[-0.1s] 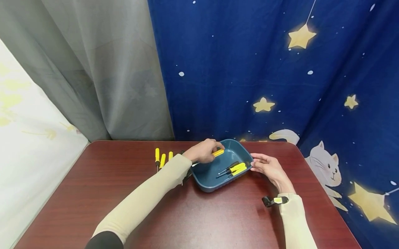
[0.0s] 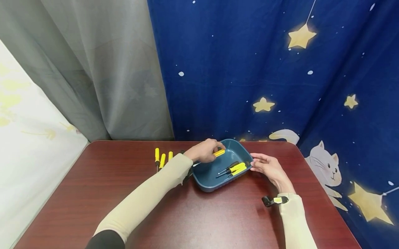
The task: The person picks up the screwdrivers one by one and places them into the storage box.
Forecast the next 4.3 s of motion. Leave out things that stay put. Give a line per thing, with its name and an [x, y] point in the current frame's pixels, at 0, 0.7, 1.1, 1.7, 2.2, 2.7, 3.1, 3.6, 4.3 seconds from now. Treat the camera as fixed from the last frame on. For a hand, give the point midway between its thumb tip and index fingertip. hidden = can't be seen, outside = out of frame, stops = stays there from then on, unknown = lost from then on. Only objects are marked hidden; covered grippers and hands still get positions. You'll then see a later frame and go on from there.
yellow and black screwdriver: [216, 155] [222, 159] [225, 159] [229, 161] [231, 161] [232, 162] [230, 164] stops
left hand: [216, 153] [222, 157] [225, 157] [229, 158] [232, 158] [233, 160] [233, 160] [235, 158] [239, 155]

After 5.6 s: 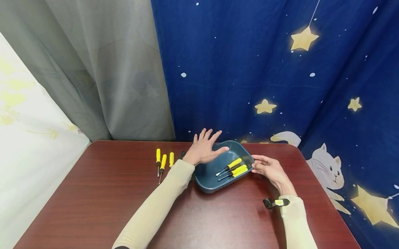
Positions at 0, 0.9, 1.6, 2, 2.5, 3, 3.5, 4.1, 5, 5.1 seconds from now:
left hand: [220, 140] [196, 136] [184, 139] [176, 141] [166, 143] [159, 147] [157, 151] [156, 152] [155, 148] [156, 148]

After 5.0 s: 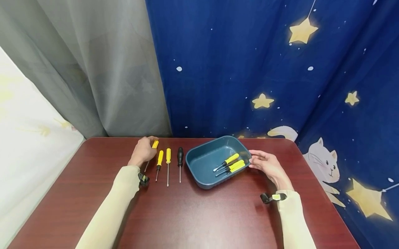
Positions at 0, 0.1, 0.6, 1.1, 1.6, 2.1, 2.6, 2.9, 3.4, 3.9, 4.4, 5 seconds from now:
yellow and black screwdriver: [153, 149] [153, 149] [157, 146] [164, 147] [170, 146] [177, 146] [184, 146] [190, 147] [200, 148] [205, 148] [210, 151] [216, 152]
left hand: [152, 145] [152, 145] [155, 142] [164, 143] [171, 143] [177, 143] [184, 143] [190, 145] [199, 147] [204, 148] [210, 151] [217, 152]

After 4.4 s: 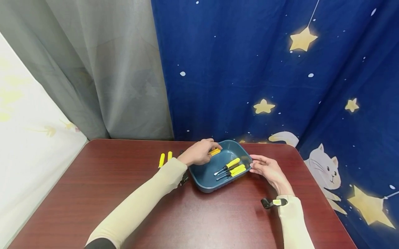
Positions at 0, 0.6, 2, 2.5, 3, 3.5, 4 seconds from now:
yellow and black screwdriver: [212, 154] [218, 155] [224, 158] [226, 160] stops
left hand: [212, 153] [218, 155] [225, 156] [226, 157] [226, 159] [228, 161] [229, 161]

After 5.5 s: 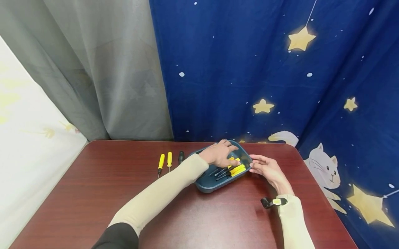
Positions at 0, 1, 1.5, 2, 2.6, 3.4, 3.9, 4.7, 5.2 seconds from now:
left hand: [236, 157] [222, 140] [210, 135] [195, 135] [179, 138] [164, 148] [160, 155] stops

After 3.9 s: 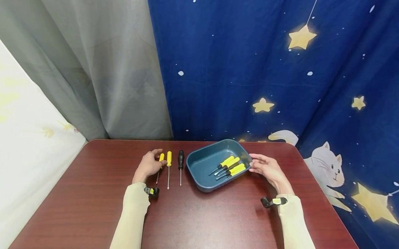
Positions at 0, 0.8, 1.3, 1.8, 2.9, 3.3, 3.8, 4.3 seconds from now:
yellow and black screwdriver: [160, 167] [160, 166] [160, 165] [162, 160] [174, 157] [179, 155] [185, 154] [192, 152]
left hand: [160, 155] [159, 158] [159, 157] [162, 151] [176, 149] [180, 149] [186, 148] [195, 147]

